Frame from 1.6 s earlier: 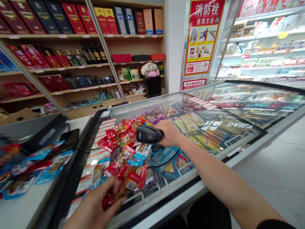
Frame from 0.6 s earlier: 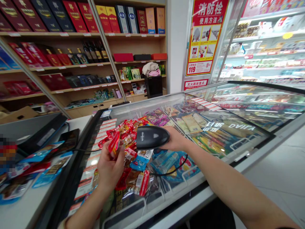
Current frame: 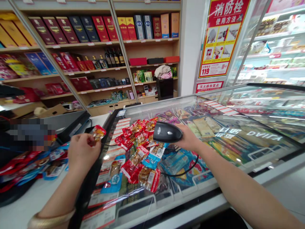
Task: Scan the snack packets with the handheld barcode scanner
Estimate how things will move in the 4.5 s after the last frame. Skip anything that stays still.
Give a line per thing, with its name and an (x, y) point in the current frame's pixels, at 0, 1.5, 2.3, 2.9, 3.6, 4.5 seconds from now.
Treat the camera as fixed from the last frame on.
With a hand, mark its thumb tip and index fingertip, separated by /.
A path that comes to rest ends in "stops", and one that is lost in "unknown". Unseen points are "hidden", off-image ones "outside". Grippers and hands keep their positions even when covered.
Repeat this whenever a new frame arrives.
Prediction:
black handheld barcode scanner: (167, 132) (165, 134) (161, 144) (163, 142) (166, 134) (159, 126)
red snack packet: (98, 134) (68, 161) (68, 161) (68, 161) hidden hidden
blue snack packet: (115, 173) (111, 159) (128, 150) (125, 150) (81, 148) (61, 158)
red snack packet: (135, 161) (135, 161) (135, 161) (135, 161) (135, 161) (116, 144)
left hand: (101, 138)/(93, 144) (115, 164)/(110, 152) (126, 143)/(133, 146) (125, 144)/(130, 147) (95, 147)/(89, 141) (121, 148)/(120, 143)
right hand: (166, 142)/(165, 134) (167, 142)/(169, 138) (165, 150)/(161, 140) (165, 148)/(163, 141) (166, 142)/(169, 137) (163, 134)/(162, 126)

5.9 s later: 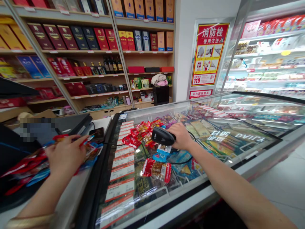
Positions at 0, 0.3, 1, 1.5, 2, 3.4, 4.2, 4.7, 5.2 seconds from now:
black handheld barcode scanner: (163, 136) (164, 135) (166, 133) (167, 131) (162, 140) (165, 136) (164, 136) (165, 137) (160, 144)
red snack packet: (79, 142) (84, 149) (81, 150) (81, 150) (81, 150) hidden hidden hidden hidden
red snack packet: (156, 170) (156, 170) (156, 170) (148, 158) (131, 137) hidden (83, 141) stops
red snack packet: hidden hidden hidden hidden hidden (130, 140) (134, 133) (115, 133) (117, 135)
left hand: (84, 142)/(88, 140) (92, 147)/(88, 144) (150, 177)/(151, 164) (146, 161)/(141, 154) (133, 142)/(125, 136) (100, 138)/(97, 136) (135, 137)/(130, 130) (119, 133)/(118, 130) (120, 134)/(119, 133)
right hand: (167, 141)/(165, 135) (168, 140)/(166, 134) (168, 139)/(168, 132) (170, 137)/(170, 131) (167, 143)/(164, 137) (168, 141)/(168, 136) (169, 141)/(166, 135) (167, 142)/(166, 137) (162, 149)/(162, 144)

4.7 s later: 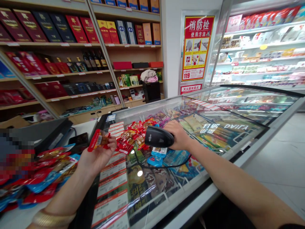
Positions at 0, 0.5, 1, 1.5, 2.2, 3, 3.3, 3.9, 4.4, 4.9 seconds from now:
black handheld barcode scanner: (159, 137) (154, 146) (158, 139) (160, 135) (159, 136) (159, 137) (157, 141) (158, 138) (160, 135) (160, 135)
red snack packet: (99, 140) (101, 142) (90, 145) (71, 150) stops
red snack packet: hidden hidden hidden (119, 146) (121, 144) (106, 137) (111, 140) (106, 137) (23, 155) hidden
left hand: (105, 139)/(102, 136) (106, 139)/(105, 138) (90, 135)/(83, 137) (75, 146)/(69, 142) (123, 149)/(126, 137) (114, 153)/(115, 136) (121, 154)/(123, 138) (107, 146)/(108, 136) (61, 152)/(42, 153) (118, 145)/(117, 134)
right hand: (162, 143)/(160, 137) (157, 152)/(156, 146) (160, 145)/(160, 140) (162, 141)/(164, 137) (161, 141)/(161, 137) (160, 144)/(161, 139) (159, 148)/(159, 141) (159, 146)/(161, 140) (161, 142)/(162, 137) (161, 142)/(163, 137)

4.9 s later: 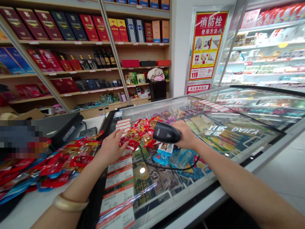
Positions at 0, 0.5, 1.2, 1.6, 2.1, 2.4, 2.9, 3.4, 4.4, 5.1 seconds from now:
black handheld barcode scanner: (166, 133) (165, 134) (166, 139) (165, 144) (167, 136) (168, 135) (168, 133) (167, 133) (167, 133) (164, 138)
red snack packet: (127, 142) (123, 137) (97, 142) (105, 144) (107, 134) (66, 143) hidden hidden hidden hidden
red snack packet: hidden hidden hidden hidden (132, 144) (132, 144) (132, 144) (134, 142) (122, 137) (124, 136)
left hand: (125, 140)/(124, 130) (125, 140)/(122, 130) (113, 135)/(106, 140) (116, 133)/(110, 141) (99, 133)/(99, 128) (61, 138)/(58, 145) (124, 141)/(123, 131) (129, 149)/(136, 140) (124, 137)/(121, 141) (124, 141)/(123, 139)
right hand: (167, 140)/(169, 136) (166, 141)/(168, 135) (166, 147)/(166, 140) (166, 154)/(162, 143) (167, 144)/(167, 136) (167, 143)/(169, 137) (168, 140)/(169, 135) (168, 139)/(170, 136) (167, 140)/(169, 135) (169, 143)/(166, 137)

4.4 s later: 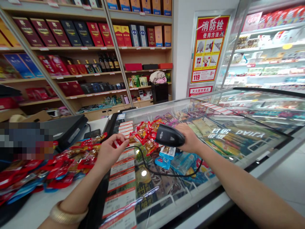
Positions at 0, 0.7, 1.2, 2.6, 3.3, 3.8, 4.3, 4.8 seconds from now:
black handheld barcode scanner: (170, 136) (166, 141) (168, 139) (168, 136) (167, 138) (168, 136) (169, 133) (170, 129)
red snack packet: (125, 140) (127, 139) (118, 137) (92, 157) (92, 157) (92, 157) hidden hidden
red snack packet: hidden hidden hidden (140, 135) (135, 133) (127, 130) (86, 153) (92, 155)
left hand: (127, 140)/(124, 143) (127, 143)/(126, 142) (117, 140)/(117, 137) (142, 143)/(146, 142) (130, 132)/(135, 128) (124, 131)/(129, 128) (88, 151)/(82, 146) (154, 153)/(148, 143)
right hand: (169, 143)/(172, 138) (171, 146)/(168, 139) (171, 145)/(168, 139) (170, 141)/(171, 137) (170, 144)/(170, 139) (170, 142)/(171, 138) (170, 140)/(172, 135) (172, 137)/(172, 129)

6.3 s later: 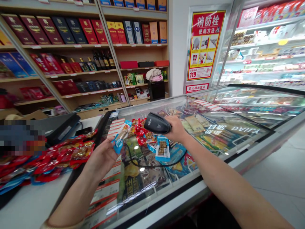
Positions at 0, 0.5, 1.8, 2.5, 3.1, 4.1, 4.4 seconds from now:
black handheld barcode scanner: (157, 123) (149, 132) (160, 118) (159, 119) (152, 133) (155, 130) (158, 123)
blue snack packet: (122, 135) (124, 132) (70, 156) stops
blue snack packet: (163, 148) (163, 148) (163, 148) (156, 146) (123, 132) (33, 148) hidden
left hand: (117, 142)/(115, 138) (118, 146)/(123, 136) (99, 140)/(92, 129) (152, 147)/(147, 154) (123, 136)/(117, 141) (44, 151)/(29, 157) unknown
right hand: (158, 132)/(159, 126) (153, 141)/(153, 131) (162, 127)/(163, 122) (163, 127)/(164, 123) (157, 140)/(157, 135) (160, 137)/(159, 133) (162, 132)/(161, 127)

